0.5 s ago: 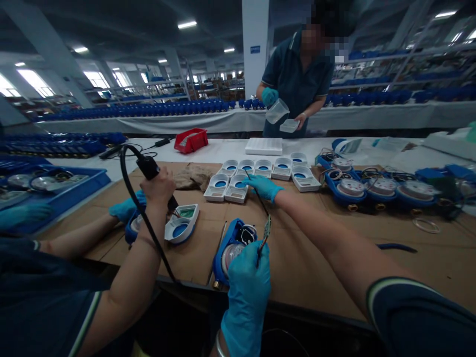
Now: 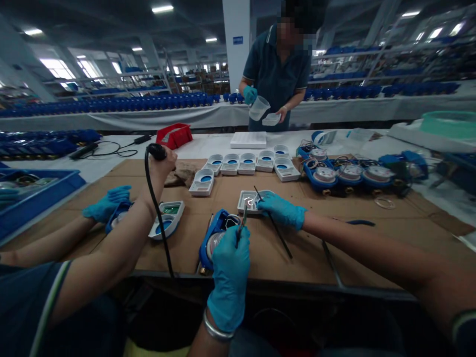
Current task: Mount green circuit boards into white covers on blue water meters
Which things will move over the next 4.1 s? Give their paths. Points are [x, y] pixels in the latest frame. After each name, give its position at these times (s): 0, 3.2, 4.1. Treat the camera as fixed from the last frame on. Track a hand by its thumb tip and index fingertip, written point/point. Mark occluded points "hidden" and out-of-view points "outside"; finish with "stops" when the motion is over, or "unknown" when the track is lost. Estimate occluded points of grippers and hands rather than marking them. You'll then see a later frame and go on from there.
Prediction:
white plastic meter cover: [254, 202] [273, 241] [275, 241]
green circuit board: [244, 217] hidden [270, 227]
thin black stick tool: [273, 222] [288, 244] [285, 191]
left hand: [243, 230]/[246, 234] [267, 235]/[269, 228] [272, 231]/[273, 227]
right hand: [259, 212]/[258, 213] [270, 233]/[268, 230] [276, 209]/[273, 215]

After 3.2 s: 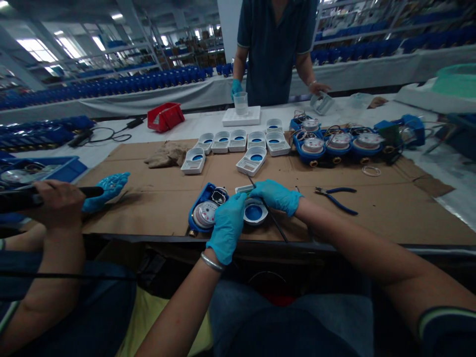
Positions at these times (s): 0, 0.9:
thin black stick tool: [268, 210] [265, 162]
right hand: [251, 202]/[251, 200] [256, 179]/[255, 186]

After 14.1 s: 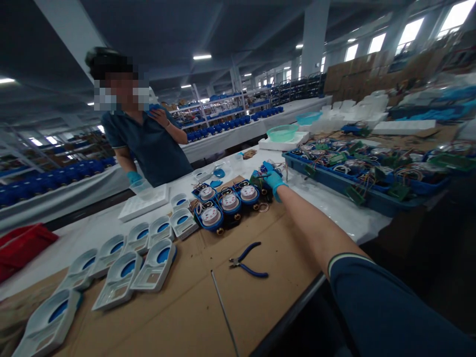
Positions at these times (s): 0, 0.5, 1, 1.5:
blue water meter: [266, 177] [245, 198] [191, 256] outside

